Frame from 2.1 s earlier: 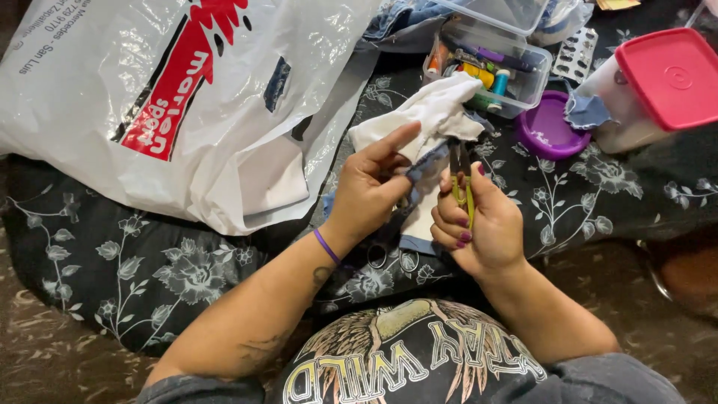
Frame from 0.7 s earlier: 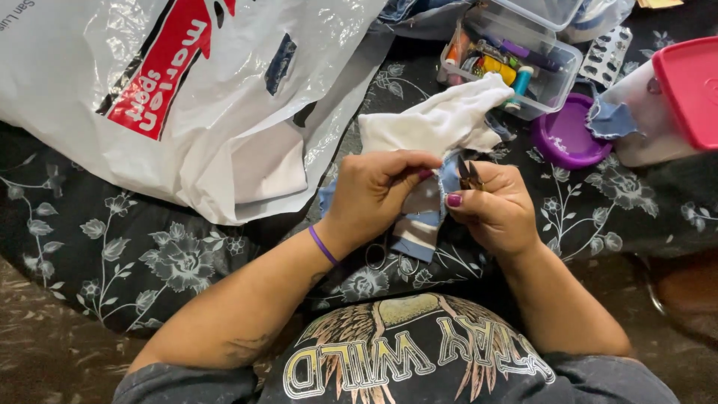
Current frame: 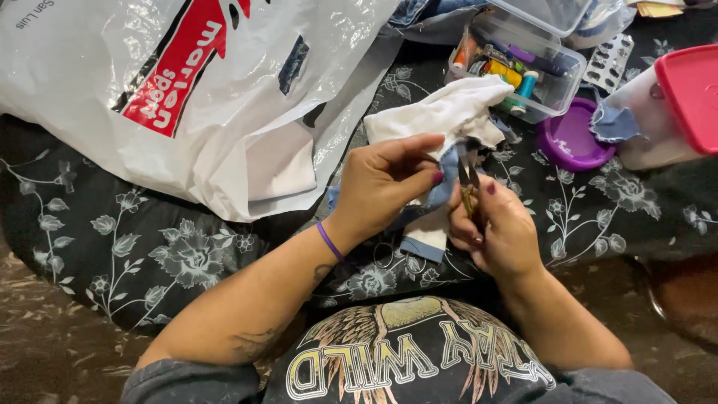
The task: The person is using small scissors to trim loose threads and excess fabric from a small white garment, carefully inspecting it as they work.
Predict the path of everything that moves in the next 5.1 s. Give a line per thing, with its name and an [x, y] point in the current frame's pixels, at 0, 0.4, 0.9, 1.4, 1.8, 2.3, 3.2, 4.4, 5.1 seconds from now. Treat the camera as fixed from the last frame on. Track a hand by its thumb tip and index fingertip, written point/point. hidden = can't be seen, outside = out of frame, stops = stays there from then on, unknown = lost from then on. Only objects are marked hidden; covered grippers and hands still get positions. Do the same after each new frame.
yellow-handled thread snips: [469, 189] [453, 211] [454, 207] [457, 209] [452, 212] [457, 207] [456, 209] [475, 200] [492, 188]
left hand: [441, 174]/[441, 140] [437, 173]/[445, 140] [441, 178]/[452, 145] [440, 180]/[452, 146] [440, 180]/[452, 147] [443, 185]/[457, 153] [441, 184]/[457, 152] [440, 176]/[454, 152] [436, 178]/[451, 161]
right hand: [486, 179]/[450, 201] [472, 193]/[436, 218] [476, 192]/[436, 215] [476, 196]/[440, 221] [470, 197]/[438, 223] [476, 193]/[441, 220] [475, 198]/[443, 223] [428, 202]/[455, 181] [462, 203]/[467, 204]

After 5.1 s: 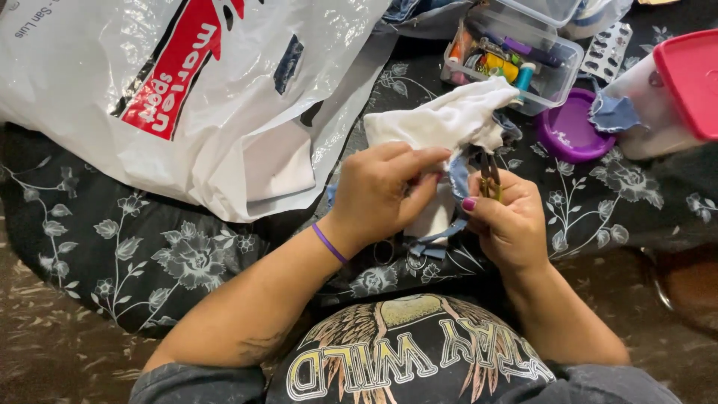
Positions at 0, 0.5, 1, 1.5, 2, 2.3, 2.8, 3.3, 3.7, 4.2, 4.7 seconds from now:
yellow-handled thread snips: [490, 182] [487, 193] [494, 163] [483, 101] [458, 182] [452, 183] stops
small white garment with blue trim: [442, 146] [444, 147] [446, 157] [441, 172] [440, 164] [437, 164] stops
left hand: [433, 174]/[447, 156] [447, 185]/[441, 180] [435, 175]/[428, 170] [431, 169]/[443, 156] [427, 170]/[440, 145] [428, 175]/[445, 148] [429, 179]/[448, 153] [432, 179]/[453, 151] [432, 178]/[453, 145] stops
right hand: [460, 199]/[465, 199] [465, 206]/[463, 198] [475, 175]/[470, 167] [448, 121]/[458, 111] [470, 175]/[452, 205] [462, 171]/[453, 211] [458, 170]/[453, 213] [457, 172]/[450, 208] [461, 176]/[449, 211] [457, 173]/[449, 208] [462, 177]/[451, 209]

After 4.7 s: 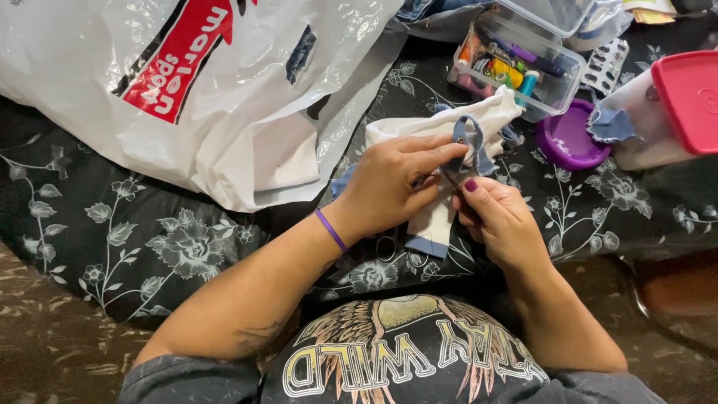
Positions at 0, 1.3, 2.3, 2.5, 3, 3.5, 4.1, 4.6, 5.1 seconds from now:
left hand: [440, 180]/[467, 144] [438, 172]/[460, 128] [434, 174]/[472, 138] [434, 175]/[472, 139] [435, 175]/[474, 142] [432, 176]/[475, 134] [436, 175]/[480, 135] [450, 182]/[474, 131] [435, 182]/[473, 128]
right hand: [468, 178]/[456, 209] [470, 183]/[457, 211] [464, 181]/[453, 198] [465, 182]/[454, 198] [465, 176]/[458, 202] [470, 181]/[460, 199] [467, 174]/[461, 195] [470, 179]/[468, 203] [468, 176]/[476, 207]

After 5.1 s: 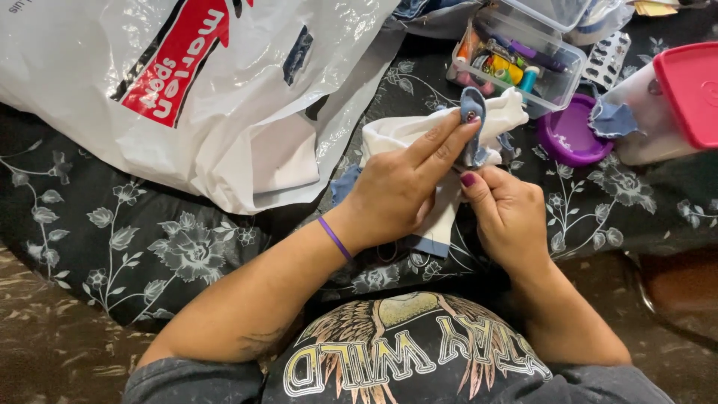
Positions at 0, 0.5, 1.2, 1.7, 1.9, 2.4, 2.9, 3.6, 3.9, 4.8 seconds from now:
yellow-handled thread snips: [461, 171] [486, 161] [503, 130] [469, 175] [457, 170] [458, 171] [459, 180] [459, 176] stops
left hand: [435, 180]/[472, 126] [430, 196]/[475, 128] [446, 176]/[462, 140] [437, 168]/[453, 124] [438, 170]/[461, 125] [442, 177]/[472, 136] [440, 181]/[477, 130] [438, 181]/[478, 134] [438, 180]/[476, 136] [432, 186]/[478, 135]
right hand: [468, 174]/[476, 205] [458, 163]/[463, 155] [472, 127]/[472, 129] [477, 176]/[466, 188] [464, 173]/[461, 179] [462, 174]/[463, 182] [467, 183]/[473, 191] [463, 178]/[474, 190] [463, 176]/[473, 189] [467, 178]/[479, 192]

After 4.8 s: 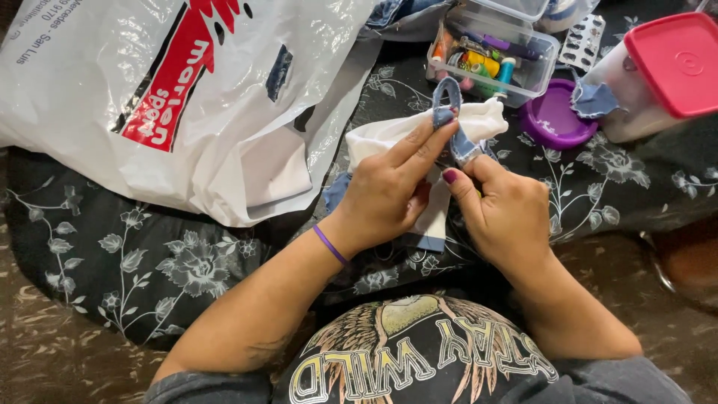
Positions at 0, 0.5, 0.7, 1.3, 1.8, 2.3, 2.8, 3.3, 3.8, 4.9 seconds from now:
yellow-handled thread snips: [447, 167] [447, 170] [448, 168] [449, 166] [484, 184] [487, 115] [481, 116] [453, 177] stops
left hand: [418, 182]/[453, 127] [416, 184]/[453, 121] [415, 185]/[455, 126] [424, 186]/[463, 131] [418, 193]/[456, 124] [421, 193]/[441, 113] [439, 173]/[448, 148] [423, 171]/[440, 131] [420, 182]/[450, 137] [420, 186]/[454, 142]
right hand: [450, 171]/[465, 183] [454, 175]/[465, 189] [453, 172]/[467, 186] [454, 169]/[467, 186] [450, 186]/[474, 179] [443, 125]/[456, 122] [441, 124]/[448, 129] [464, 178]/[455, 188] [452, 176]/[457, 186] [455, 180]/[464, 190]

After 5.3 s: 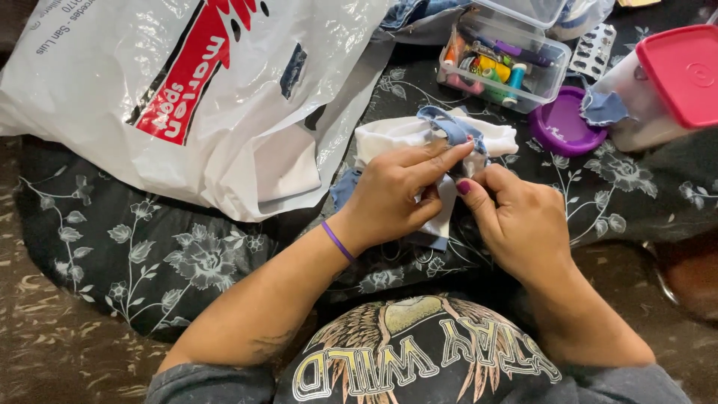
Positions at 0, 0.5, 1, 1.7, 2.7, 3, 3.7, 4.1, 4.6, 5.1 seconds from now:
yellow-handled thread snips: [460, 176] [461, 179] [460, 177] [461, 173] [460, 170] [498, 196] [495, 127] [481, 145] [495, 163] [469, 144]
small white garment with blue trim: [439, 159] [439, 159] [439, 158] [440, 158] [438, 159] [444, 158] [438, 163] [442, 161] [434, 161] [422, 161]
left hand: [432, 188]/[472, 142] [433, 192]/[472, 139] [433, 192]/[473, 136] [433, 197]/[475, 137] [428, 201]/[475, 133] [427, 198]/[467, 120] [415, 192]/[450, 139] [440, 163]/[433, 166] [424, 173]/[450, 161] [419, 160]/[437, 143]
right hand: [468, 184]/[476, 194] [466, 186]/[478, 195] [466, 186]/[477, 194] [467, 179]/[479, 191] [466, 178]/[479, 189] [462, 198]/[482, 190] [458, 130]/[469, 135] [447, 161]/[460, 165] [484, 169]/[480, 146] [453, 150]/[443, 120]

